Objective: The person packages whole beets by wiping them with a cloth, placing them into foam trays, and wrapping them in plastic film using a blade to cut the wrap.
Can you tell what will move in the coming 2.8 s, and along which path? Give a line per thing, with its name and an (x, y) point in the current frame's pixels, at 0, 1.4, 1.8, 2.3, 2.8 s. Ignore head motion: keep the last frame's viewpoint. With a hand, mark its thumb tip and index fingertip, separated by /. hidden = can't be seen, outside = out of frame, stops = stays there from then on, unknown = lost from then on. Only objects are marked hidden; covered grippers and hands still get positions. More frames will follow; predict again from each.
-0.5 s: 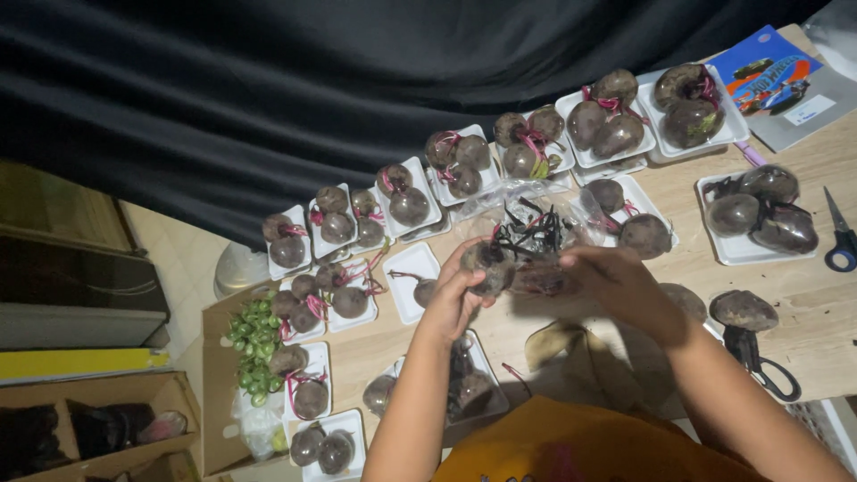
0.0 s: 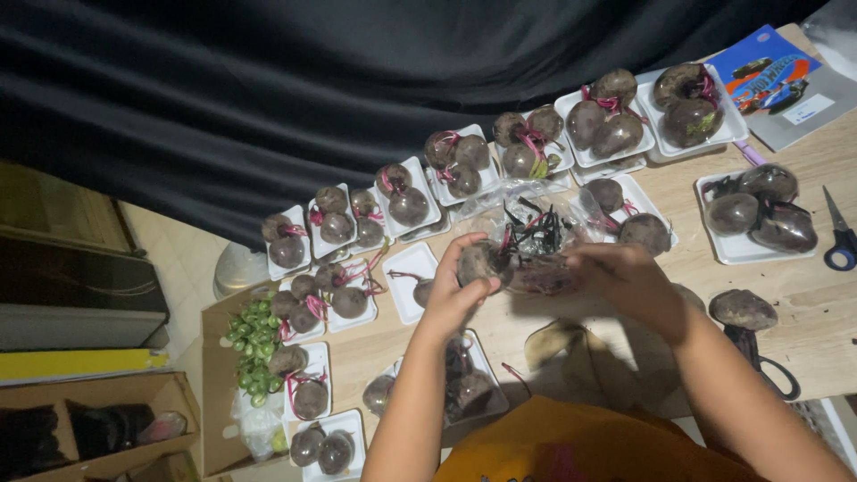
black-handled scissors: (759, 368) (759, 368) (759, 368) (759, 368) (713, 378)
left hand: (495, 282)/(486, 236) (508, 275)/(468, 231) (482, 260)/(455, 241) (479, 264)/(471, 247) (490, 276)/(471, 243)
right hand: (571, 263)/(560, 267) (586, 248)/(575, 261) (588, 346)/(595, 342) (757, 395)/(774, 378) (722, 416)/(759, 393)

